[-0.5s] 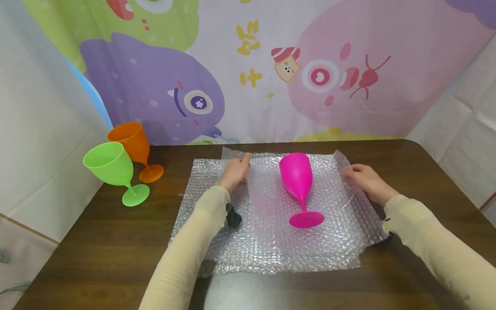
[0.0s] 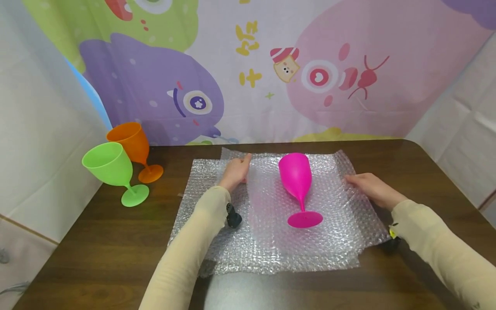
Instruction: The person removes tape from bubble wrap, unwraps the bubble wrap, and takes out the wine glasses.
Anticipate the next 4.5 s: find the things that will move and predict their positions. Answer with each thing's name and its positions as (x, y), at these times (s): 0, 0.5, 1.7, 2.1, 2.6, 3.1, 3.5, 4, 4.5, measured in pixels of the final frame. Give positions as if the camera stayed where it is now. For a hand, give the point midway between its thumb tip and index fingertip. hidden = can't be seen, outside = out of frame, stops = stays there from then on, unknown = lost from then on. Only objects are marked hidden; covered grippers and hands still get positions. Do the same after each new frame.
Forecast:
pink plastic wine glass: (298, 185) (298, 185) (296, 185) (297, 186) (293, 185) (291, 185) (288, 187) (284, 189) (258, 175)
left hand: (247, 162) (249, 155) (283, 161) (285, 163) (279, 161) (277, 158) (274, 158) (273, 160) (250, 153)
right hand: (338, 179) (337, 180) (336, 187) stops

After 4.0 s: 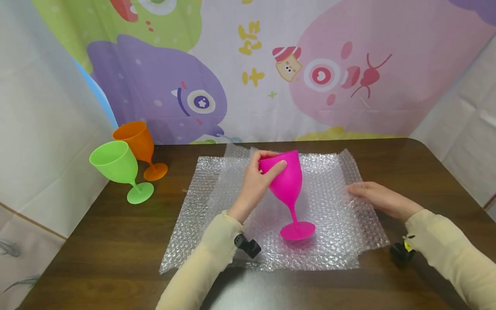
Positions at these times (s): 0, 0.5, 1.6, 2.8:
pink plastic wine glass: (287, 187) (261, 173) (182, 159) hidden
left hand: (276, 158) (253, 151) (178, 144) unknown

